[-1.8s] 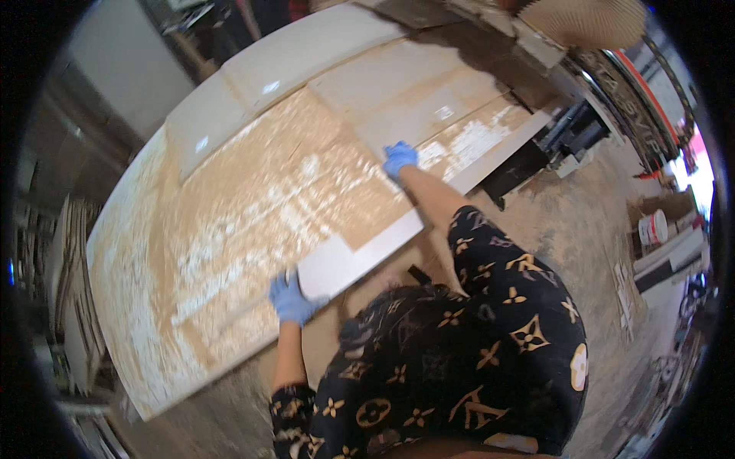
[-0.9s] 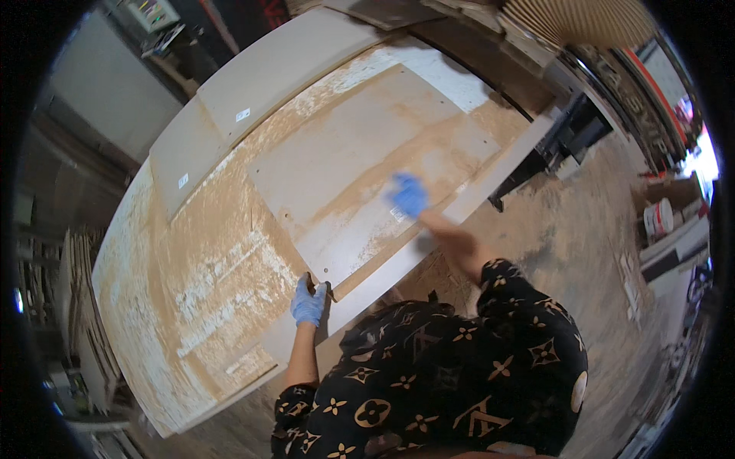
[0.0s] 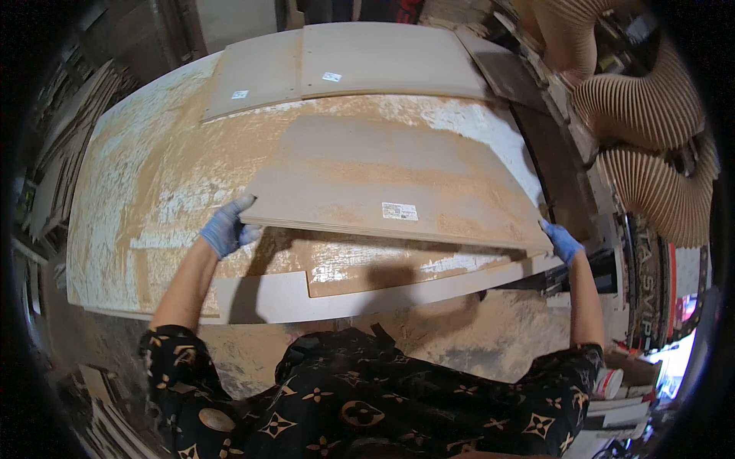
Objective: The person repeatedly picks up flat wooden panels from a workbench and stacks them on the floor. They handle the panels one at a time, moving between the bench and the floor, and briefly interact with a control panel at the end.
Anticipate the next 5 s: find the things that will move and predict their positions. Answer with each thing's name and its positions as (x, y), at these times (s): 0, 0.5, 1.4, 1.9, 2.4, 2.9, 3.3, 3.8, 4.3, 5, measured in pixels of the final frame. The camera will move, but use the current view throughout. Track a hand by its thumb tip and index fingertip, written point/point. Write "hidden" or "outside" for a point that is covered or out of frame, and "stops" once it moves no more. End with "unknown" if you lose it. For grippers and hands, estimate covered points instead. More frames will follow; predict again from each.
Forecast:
dusty beige wooden panel with label: (390, 178) (228, 373) hidden hidden hidden hidden hidden hidden hidden hidden
left hand: (249, 197)/(257, 206) (167, 427)/(180, 407) outside outside outside outside outside outside outside/(241, 455) (146, 356)/(147, 349)
right hand: (541, 222)/(538, 229) (418, 260)/(416, 263) (186, 455)/(186, 450) outside outside outside outside outside (257, 419)/(260, 414) (206, 291)/(208, 299)

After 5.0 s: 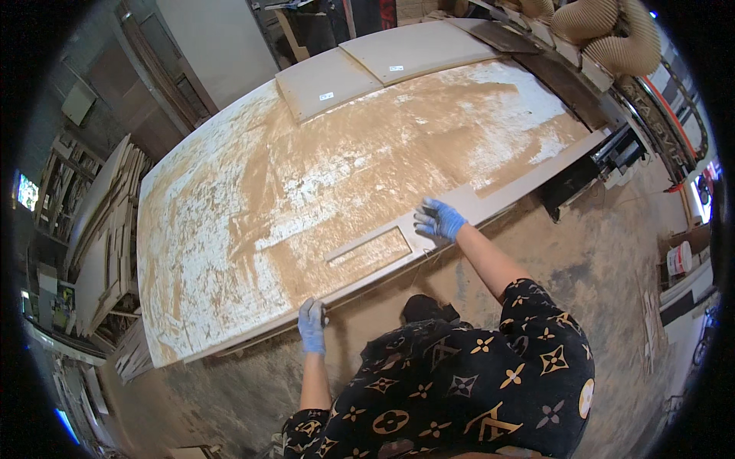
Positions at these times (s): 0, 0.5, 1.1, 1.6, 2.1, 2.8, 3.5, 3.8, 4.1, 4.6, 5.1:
large beige wooden panel with label: (416, 48) (416, 48) (373, 53) (346, 134) (266, 283) (219, 330) (262, 404) outside outside outside outside
left hand: (319, 305)/(314, 299) (316, 243)/(316, 246) (307, 257)/(302, 259) (276, 225)/(289, 229) (244, 372)/(253, 372) (283, 387)/(291, 384) (352, 437)/(351, 431) (489, 444)/(484, 441) (539, 412)/(535, 411) (459, 445)/(460, 442) (465, 458)/(458, 456)
right hand: (424, 198)/(425, 207) (372, 93)/(374, 100) (357, 96)/(357, 98) (380, 194)/(380, 198) (354, 207)/(351, 225) (242, 236)/(245, 248) (259, 285)/(260, 293) (312, 403)/(315, 407) outside outside outside

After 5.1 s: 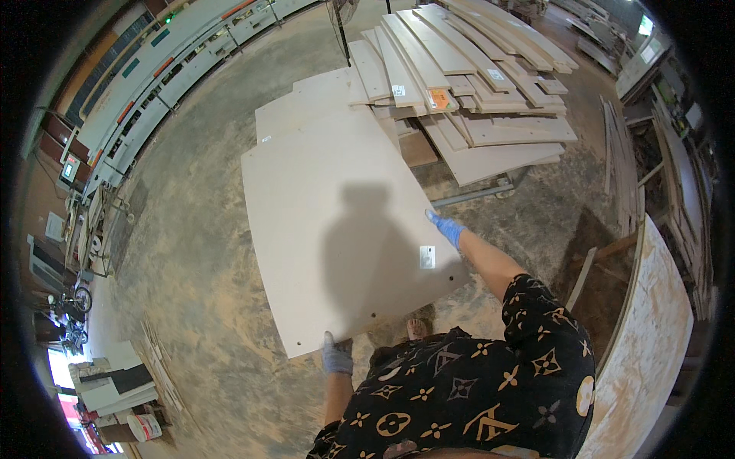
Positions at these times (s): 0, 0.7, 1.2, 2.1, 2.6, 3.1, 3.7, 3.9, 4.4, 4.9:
large beige wooden panel with label: (341, 220) (318, 160) (300, 156) (213, 254) stops
smaller beige wooden panel with label: hidden hidden hidden hidden hidden hidden hidden hidden outside (593, 378)
left hand: (324, 332)/(332, 328) (331, 247)/(336, 248) (336, 232)/(342, 235) (451, 317)/(453, 321) (535, 364)/(537, 360) (615, 412)/(620, 404) (640, 420)/(643, 408) (639, 418)/(641, 407) (599, 418)/(597, 411) (502, 387)/(492, 379)
right hand: (426, 213)/(424, 224) (437, 182)/(445, 178) (433, 190)/(451, 183) (509, 404)/(511, 402) outside outside outside outside outside (595, 394)/(595, 383)

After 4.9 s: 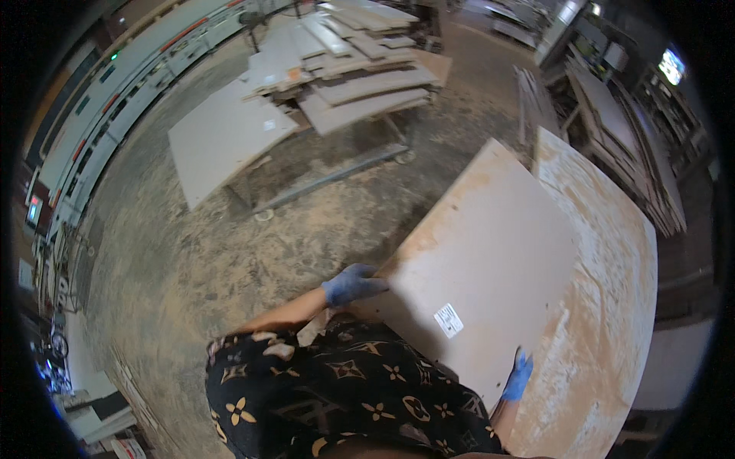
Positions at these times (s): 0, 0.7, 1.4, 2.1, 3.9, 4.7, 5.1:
smaller beige wooden panel with label: (477, 270) (230, 165) (229, 119) (214, 117) hidden hidden hidden
long notched wooden offcut strip: outside outside outside outside outside (405, 437) (395, 417)
left hand: (385, 286)/(381, 283) (223, 226)/(228, 228) (254, 171)/(260, 175) (223, 159)/(225, 163) (310, 224)/(311, 220) (469, 339)/(488, 340) (478, 298)/(489, 299)
right hand: (518, 350)/(520, 341) (277, 161)/(285, 148) (364, 285)/(371, 286) (356, 287)/(361, 288) (391, 306)/(403, 309) (392, 453)/outside (386, 432)/(386, 428)

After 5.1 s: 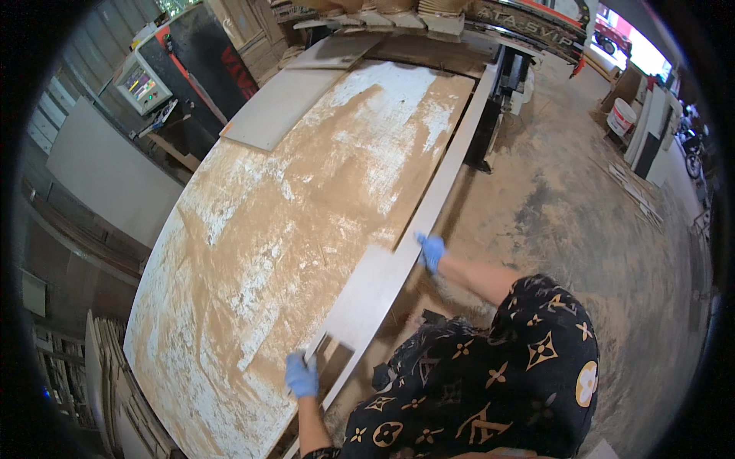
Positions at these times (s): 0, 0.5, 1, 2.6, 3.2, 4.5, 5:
long notched wooden offcut strip: (408, 250) (405, 297) (398, 409) (516, 399) (619, 341) (692, 224) (706, 216)
left hand: (317, 359)/(305, 355) (308, 394)/(293, 394) (250, 447)/(234, 444) (320, 390)/(303, 381) (660, 309)/(680, 294) (711, 190)/(709, 187) unknown
right hand: (416, 233)/(415, 237) (426, 245)/(419, 244) (455, 346)/(437, 334) (550, 385)/(540, 375) (585, 332)/(578, 326) (683, 248)/(685, 245) (709, 209)/(709, 213)

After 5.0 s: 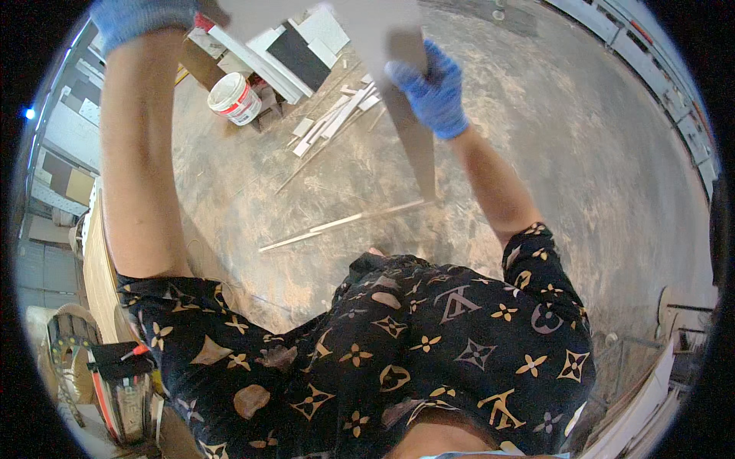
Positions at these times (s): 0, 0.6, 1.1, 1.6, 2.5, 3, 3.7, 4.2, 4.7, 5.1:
long notched wooden offcut strip: (396, 69) (326, 30) (227, 300) (182, 280) (302, 294) (302, 345) hidden hidden hidden hidden
right hand: (381, 64)/(392, 56) (320, 27)/outside (280, 354)/(282, 301) (246, 363)/(217, 326) (326, 301)/(322, 290) (347, 371)/(341, 364) outside outside outside outside

